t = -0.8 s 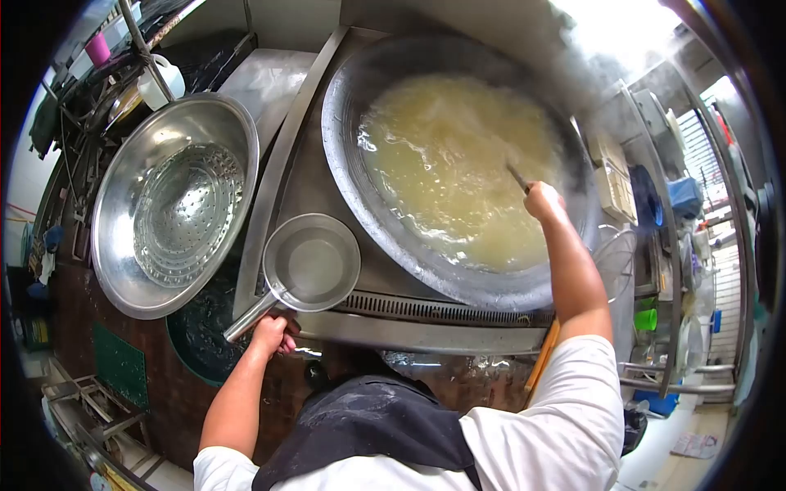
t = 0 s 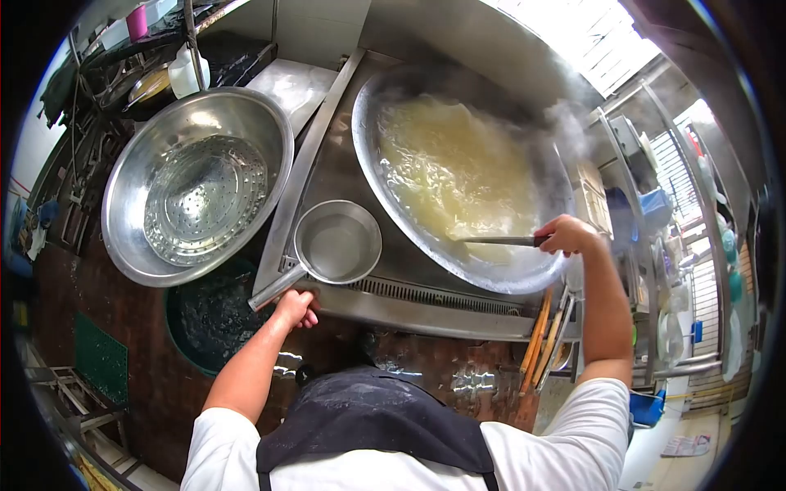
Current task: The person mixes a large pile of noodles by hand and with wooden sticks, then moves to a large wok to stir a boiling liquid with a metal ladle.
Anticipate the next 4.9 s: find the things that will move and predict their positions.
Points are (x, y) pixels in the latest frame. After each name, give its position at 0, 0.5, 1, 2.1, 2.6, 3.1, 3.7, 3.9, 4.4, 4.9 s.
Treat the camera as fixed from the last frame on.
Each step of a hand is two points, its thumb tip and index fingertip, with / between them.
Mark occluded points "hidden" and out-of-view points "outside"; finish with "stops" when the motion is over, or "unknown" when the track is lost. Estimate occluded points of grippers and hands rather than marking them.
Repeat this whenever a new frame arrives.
long-handled metal ladle: (497, 241) (476, 150) (495, 174) (464, 149) (493, 182) (440, 194) (474, 165) (514, 181) (543, 254) (507, 169)
right hand: (546, 248)/(541, 237) (488, 165)/(484, 158) (546, 198)/(543, 185) (472, 167)/(472, 157) (558, 212)/(552, 198) (486, 201)/(480, 195) (498, 180)/(495, 177) (567, 195)/(563, 185) (576, 252)/(580, 244) (516, 178)/(515, 178)

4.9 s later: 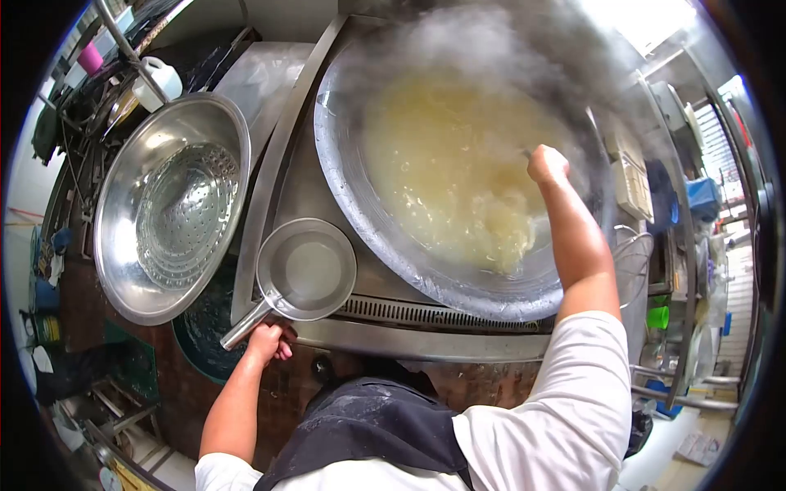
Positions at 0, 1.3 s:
long-handled metal ladle: (527, 153) (619, 434)
left hand: (284, 321)/(290, 338) (307, 407)/(306, 411)
right hand: (539, 166)/(539, 166) (611, 483)/(623, 472)

